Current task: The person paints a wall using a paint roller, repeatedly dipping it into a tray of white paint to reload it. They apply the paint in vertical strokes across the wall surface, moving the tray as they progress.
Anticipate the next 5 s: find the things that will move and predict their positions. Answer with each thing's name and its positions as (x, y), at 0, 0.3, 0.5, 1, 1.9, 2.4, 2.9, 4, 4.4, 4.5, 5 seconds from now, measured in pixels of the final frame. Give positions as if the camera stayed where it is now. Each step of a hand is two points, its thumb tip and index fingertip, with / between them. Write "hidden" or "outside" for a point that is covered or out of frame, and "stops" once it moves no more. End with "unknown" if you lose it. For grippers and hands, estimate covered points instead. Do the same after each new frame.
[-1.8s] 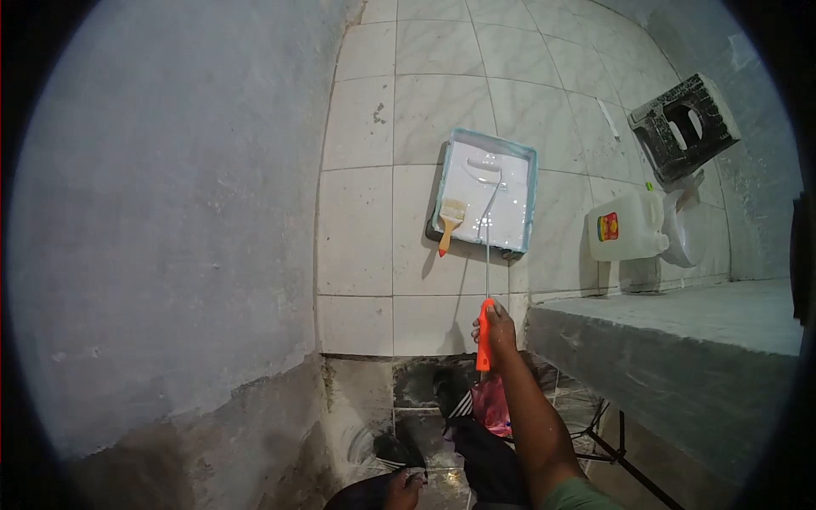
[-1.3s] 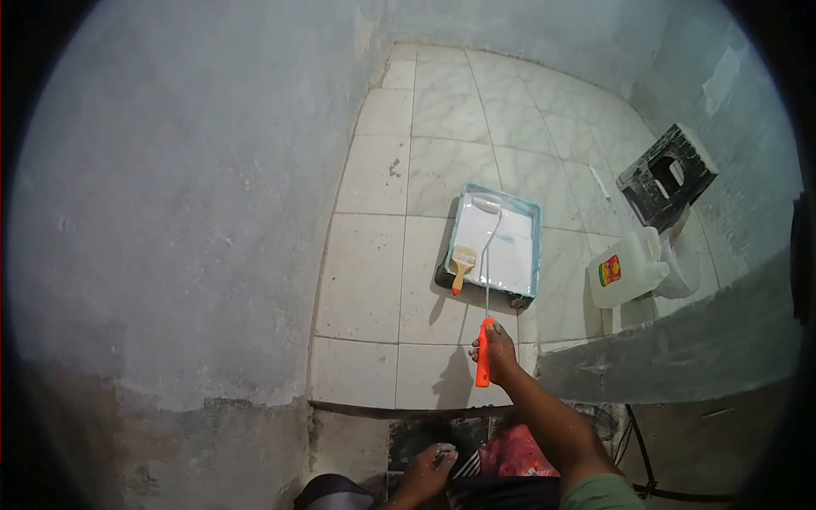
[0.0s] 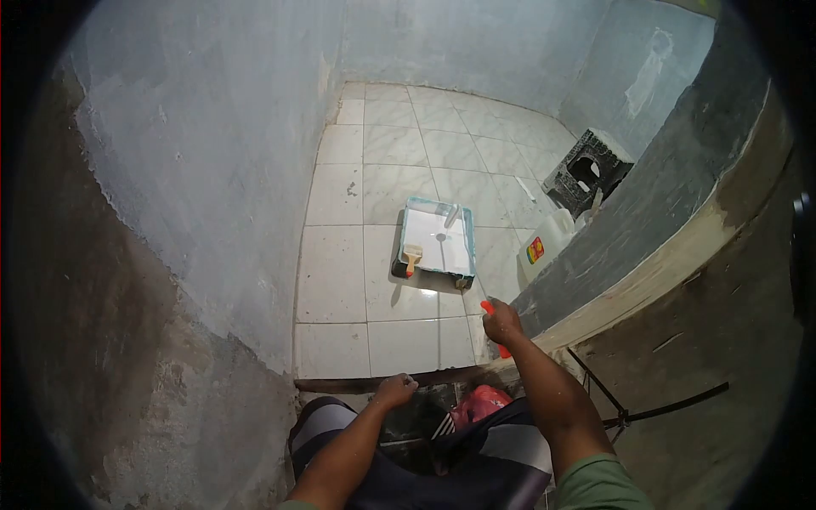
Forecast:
paint roller with orange handle: (477, 278) (478, 277) (478, 278) (475, 279) (461, 281) (479, 275) (476, 274) (477, 271) (478, 279) (476, 280) (489, 255)
right hand: (488, 315)/(491, 300) (489, 314)/(492, 300) (491, 316)/(493, 302) (486, 313)/(489, 301) (467, 317)/(472, 306) (481, 304)/(486, 303) (488, 301)/(482, 300) (483, 308)/(489, 292) (495, 319)/(495, 310) (494, 320)/(494, 311) (505, 310)/(506, 291)

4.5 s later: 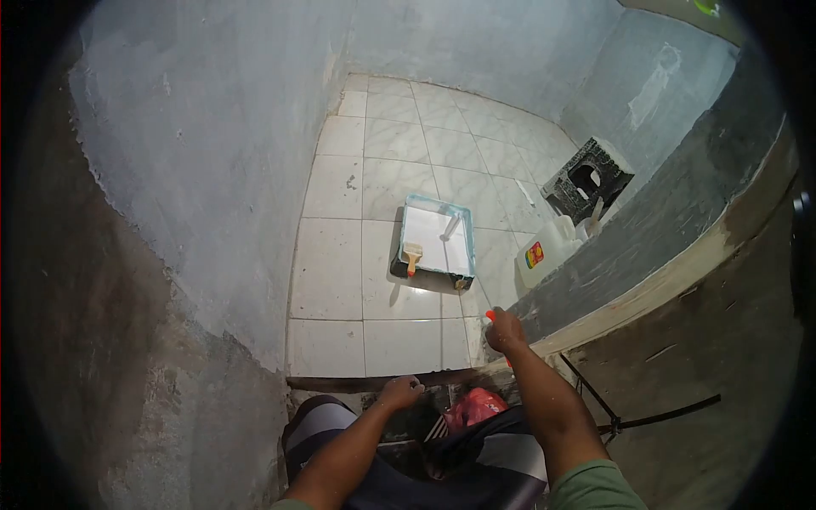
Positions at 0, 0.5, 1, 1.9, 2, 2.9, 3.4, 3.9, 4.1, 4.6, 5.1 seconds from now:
paint roller with orange handle: (479, 283) (495, 259) (479, 292) (482, 303) (486, 300) (472, 312) (465, 311) (396, 307) (345, 358) (313, 417) (306, 427)
left hand: (423, 388)/(416, 385) (426, 383)/(420, 379) (458, 390)/(452, 378) (471, 429)/(465, 414) (484, 444)/(478, 427) (479, 504)/(465, 493) outside/(486, 501) (490, 491)/(488, 472) (486, 501)/(488, 482) (477, 501)/(475, 485) (478, 501)/(479, 482)
right hand: (496, 324)/(495, 315) (508, 315)/(509, 296) (485, 333)/(489, 320) (491, 343)/(492, 337) (492, 344)/(494, 337) (478, 349)/(480, 338) (464, 345)/(465, 332) (392, 343)/(395, 321) (344, 405)/(346, 393) (336, 481)/(340, 468) (338, 500)/(339, 488)

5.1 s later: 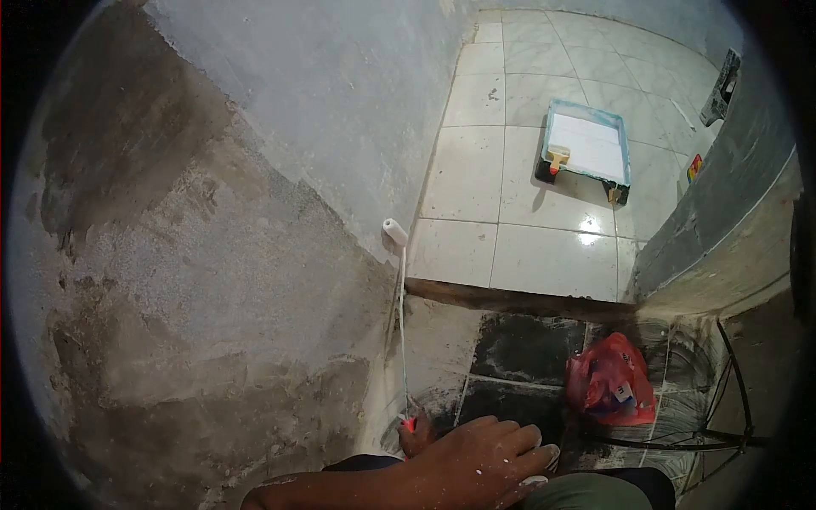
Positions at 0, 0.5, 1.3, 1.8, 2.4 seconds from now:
paint roller with orange handle: (403, 334) (432, 246) (414, 311) (429, 211) (408, 287)
left hand: (529, 483)/(548, 452) (512, 466)/(521, 436) (525, 459)/(538, 431) (500, 459)/(506, 429) (517, 479)/(525, 451)
right hand: (402, 426)/(413, 415) (433, 298)/(437, 287) (424, 394)/(434, 375) (425, 252)/(434, 236) (407, 374)/(417, 356)

